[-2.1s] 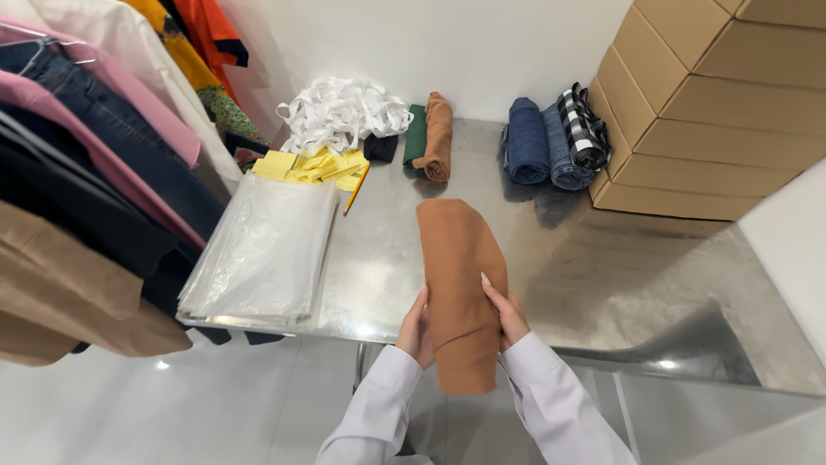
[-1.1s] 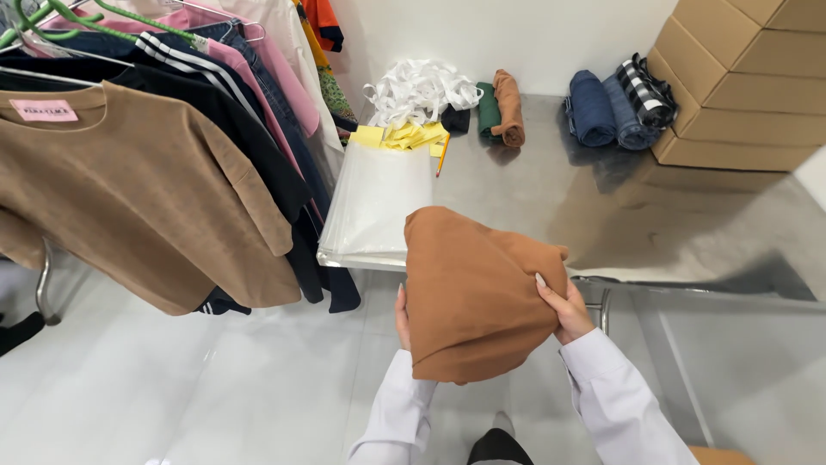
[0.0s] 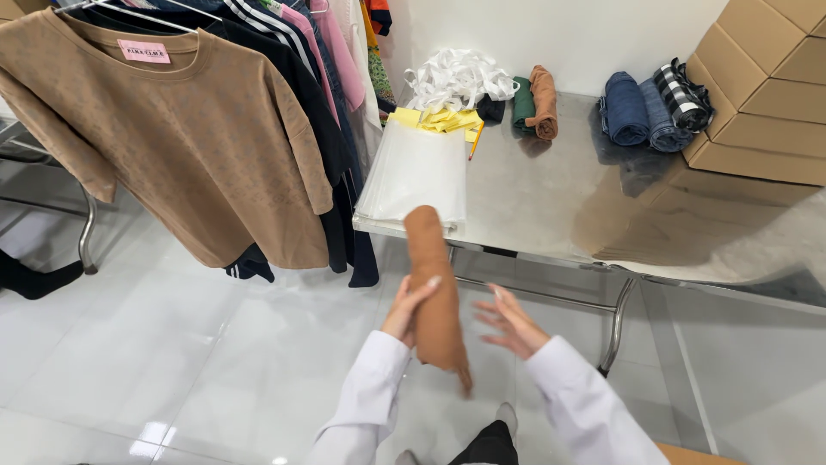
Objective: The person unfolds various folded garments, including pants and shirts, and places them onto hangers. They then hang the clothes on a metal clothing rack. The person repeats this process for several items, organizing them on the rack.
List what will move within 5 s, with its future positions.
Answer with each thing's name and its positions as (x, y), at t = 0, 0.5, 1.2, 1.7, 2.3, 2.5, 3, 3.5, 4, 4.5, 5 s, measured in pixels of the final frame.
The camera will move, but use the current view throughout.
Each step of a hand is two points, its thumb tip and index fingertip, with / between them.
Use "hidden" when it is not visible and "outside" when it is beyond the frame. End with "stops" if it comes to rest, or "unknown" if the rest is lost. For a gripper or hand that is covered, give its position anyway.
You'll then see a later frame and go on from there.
brown T-shirt: (435, 297) (469, 298) (456, 312) (469, 329) (467, 318) (464, 329) (452, 325) (485, 330) (474, 357) (424, 380) outside
left hand: (440, 282)/(429, 269) (456, 302)/(462, 307) (473, 285)/(454, 289) (469, 296)/(468, 296) (473, 286)/(462, 282) (476, 289)/(468, 288) (477, 296)/(468, 307) (446, 280)/(448, 290) (387, 322)/(370, 324) (319, 363)/(312, 363) outside/(174, 451)
right hand: (492, 293)/(490, 285) (483, 280)/(460, 283) (487, 318)/(474, 271) (480, 306)/(481, 290) (488, 313)/(475, 287) (486, 330)/(469, 302) (459, 326)/(463, 290) (510, 286)/(504, 279) (573, 267)/(563, 269) (513, 299)/(509, 309) (268, 334)/(268, 336)

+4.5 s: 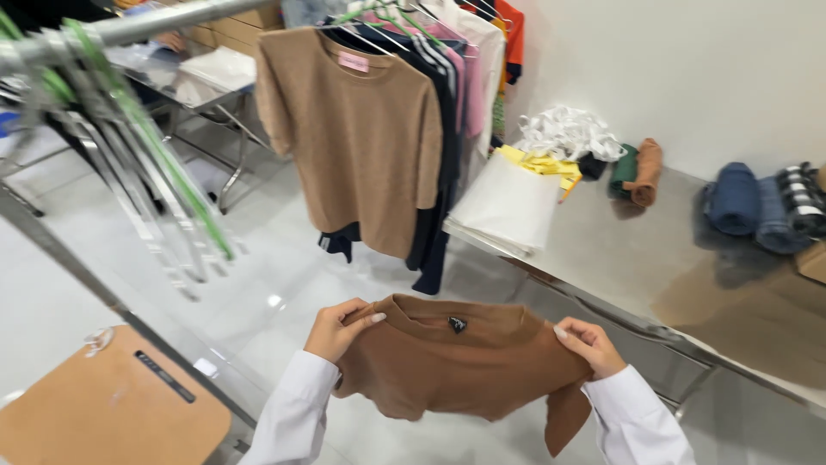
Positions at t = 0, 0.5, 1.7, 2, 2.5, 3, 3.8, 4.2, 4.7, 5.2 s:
brown T-shirt: (458, 368) (309, 395) (252, 364) (267, 368) (368, 368) (485, 373) (473, 410) (487, 386) (505, 377) (525, 398)
white wire hanger: hidden hidden (196, 188) (203, 148) (393, 200) (548, 309) (628, 311) (527, 330) (558, 334) (540, 326)
left hand: (382, 319)/(376, 318) (272, 344)/(274, 334) (269, 314)/(268, 311) (282, 314)/(279, 307) (330, 292)/(328, 298) (469, 294)/(465, 291) (498, 358)/(498, 351) (458, 295)/(455, 289) (453, 315)/(452, 305) (476, 314)/(479, 307)
right hand: (557, 331)/(551, 340) (361, 276)/(358, 279) (218, 255)/(218, 248) (238, 244)/(238, 240) (449, 293)/(446, 299) (555, 318)/(560, 323) (605, 319)/(612, 354) (562, 340)/(559, 351) (592, 317)/(584, 328) (543, 296)/(552, 334)

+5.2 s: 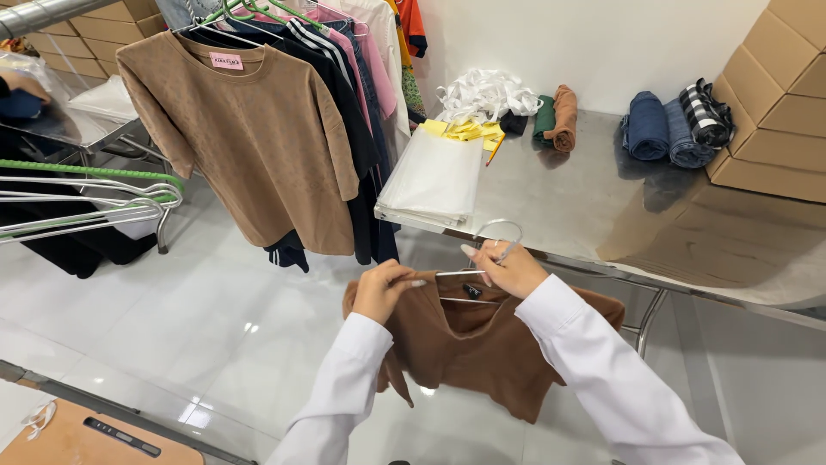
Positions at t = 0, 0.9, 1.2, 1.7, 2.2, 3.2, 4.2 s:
brown T-shirt: (471, 351) (372, 264) (318, 208) (264, 161) (259, 162) (246, 164) (246, 164)
white wire hanger: (472, 279) (339, 164) (267, 106) (207, 51) (204, 65) hidden hidden
left hand: (415, 284)/(416, 276) (278, 185)/(266, 172) (231, 134)/(209, 123) (235, 121)/(233, 114) (247, 131)/(249, 126) (502, 154)/(502, 153) (544, 120)/(544, 121)
right hand: (468, 249)/(487, 284) (433, 186)/(437, 196) (361, 135)/(363, 145) (297, 95)/(298, 104) (294, 105)/(295, 107) (671, 201)/(665, 201) (547, 148)/(577, 141)

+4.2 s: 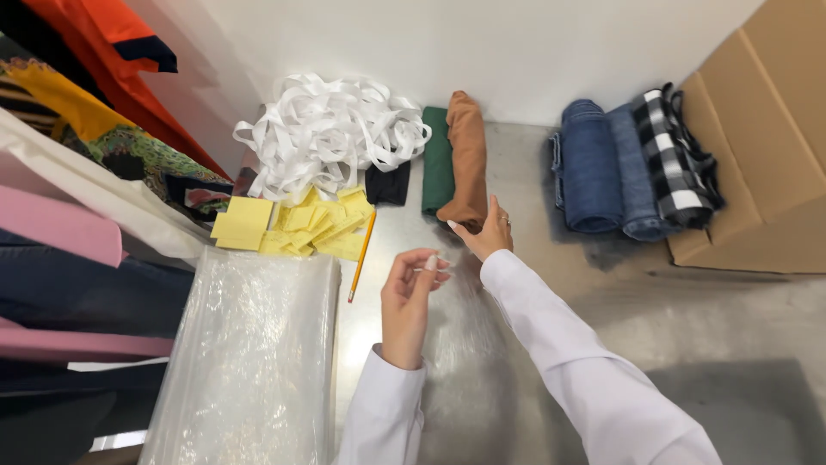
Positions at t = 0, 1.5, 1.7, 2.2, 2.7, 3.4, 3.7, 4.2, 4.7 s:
brown T-shirt: (467, 161) outside outside outside outside outside outside outside outside
left hand: (432, 262)/(434, 254) outside outside outside outside outside outside outside outside
right hand: (449, 224)/(493, 195) outside outside outside outside outside outside outside outside

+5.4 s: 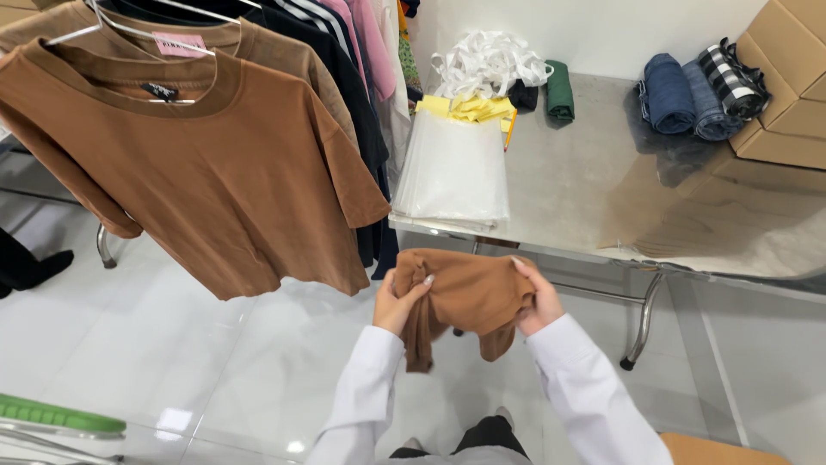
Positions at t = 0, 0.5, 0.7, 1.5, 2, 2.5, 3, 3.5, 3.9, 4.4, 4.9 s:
brown T-shirt: (462, 294) (461, 298) (429, 321) (573, 381) (633, 389) (610, 392) (583, 410) (464, 436) outside outside outside
left hand: (437, 282)/(418, 269) (416, 264)/(418, 261) (423, 266)/(423, 265) (549, 347)/(531, 308) (529, 295)/(539, 276) (624, 341)/(602, 340) (539, 345)/(538, 336) (342, 416)/(343, 404) outside outside outside/(158, 460)
right hand: (513, 262)/(502, 266) (551, 262)/(538, 259) (538, 260)/(521, 249) (583, 309)/(565, 303) (670, 344)/(647, 326) (639, 354)/(632, 352) (589, 326)/(584, 317) (547, 356)/(536, 354) (435, 329)/(430, 341) (194, 409)/(180, 377) (165, 367)/(158, 348)

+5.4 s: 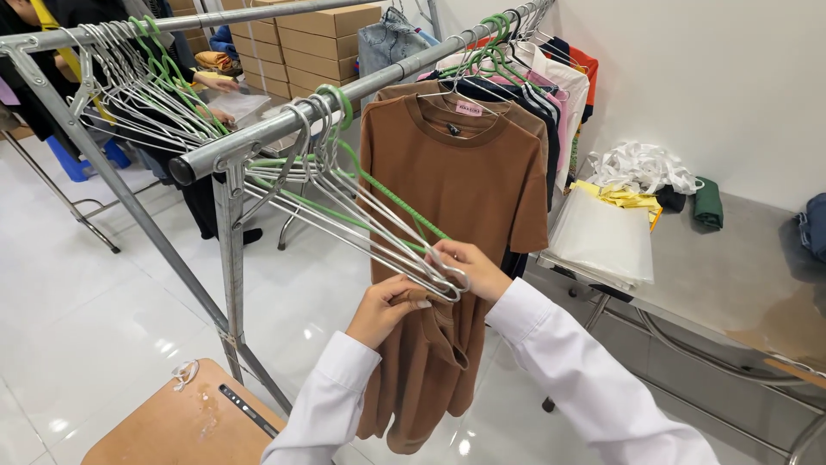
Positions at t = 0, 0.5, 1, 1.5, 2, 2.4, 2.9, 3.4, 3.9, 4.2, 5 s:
brown T-shirt: (419, 368) (464, 370) (564, 367) (699, 420) (683, 454) (610, 444) (690, 440) (711, 432) (743, 438) (739, 448) (657, 405)
white wire hanger: (374, 207) (415, 170) (555, 198) (639, 226) (785, 330) outside (697, 392) (770, 380) (777, 387) (759, 384) (655, 330)
left hand: (431, 301)/(431, 297) (445, 302)/(448, 298) (513, 273)/(513, 261) (680, 295)/(687, 302) (722, 380)/(705, 387) (663, 410)/(632, 382) (699, 356)/(689, 354) (649, 347)/(636, 349) (660, 370)/(648, 362) (672, 371)/(653, 368) (587, 323)/(577, 326)
right hand: (432, 253)/(423, 262) (508, 242)/(496, 249) (676, 309)/(654, 318) (735, 357)/(717, 366) outside outside (732, 384)/(716, 407) (823, 364)/(814, 386) (800, 370)/(797, 393) (770, 369)/(762, 373) (796, 408)/(787, 397)

